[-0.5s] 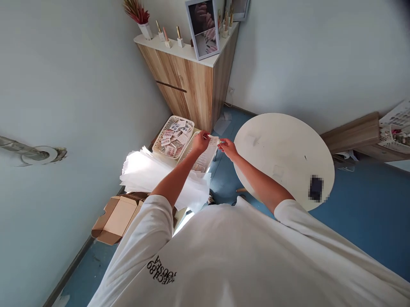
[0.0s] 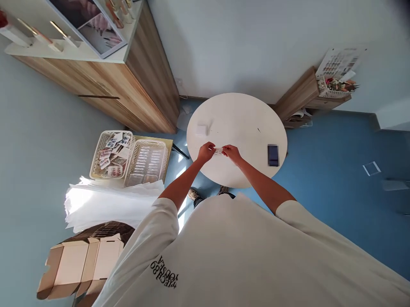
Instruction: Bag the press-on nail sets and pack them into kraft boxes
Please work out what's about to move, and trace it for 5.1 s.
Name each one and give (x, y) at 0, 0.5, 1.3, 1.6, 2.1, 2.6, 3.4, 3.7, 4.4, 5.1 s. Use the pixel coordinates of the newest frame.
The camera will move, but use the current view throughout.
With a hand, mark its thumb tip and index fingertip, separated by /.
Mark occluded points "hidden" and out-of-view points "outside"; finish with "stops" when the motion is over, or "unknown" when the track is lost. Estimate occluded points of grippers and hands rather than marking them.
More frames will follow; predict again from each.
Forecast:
press-on nail set card: (217, 151) (241, 158) (238, 161) (238, 160) (238, 160) (235, 155) stops
clear plastic hinged case: (220, 150) (240, 154) (238, 156) (238, 156) (238, 155) (236, 153) stops
left hand: (213, 150)/(214, 147) (236, 162)/(236, 158) (232, 166)/(232, 160) (231, 159)/(230, 153) (233, 153)/(231, 147) (230, 157)/(230, 149) (226, 164)/(232, 158) (226, 164)/(232, 159) (215, 159)/(220, 151) (162, 188)/(167, 175)
right hand: (222, 150)/(222, 150) (243, 161)/(245, 159) (242, 165)/(242, 165) (245, 157)/(243, 155) (243, 153)/(242, 147) (242, 156)/(241, 150) (240, 165)/(235, 160) (240, 166)/(235, 161) (237, 158)/(231, 154) (175, 180)/(170, 178)

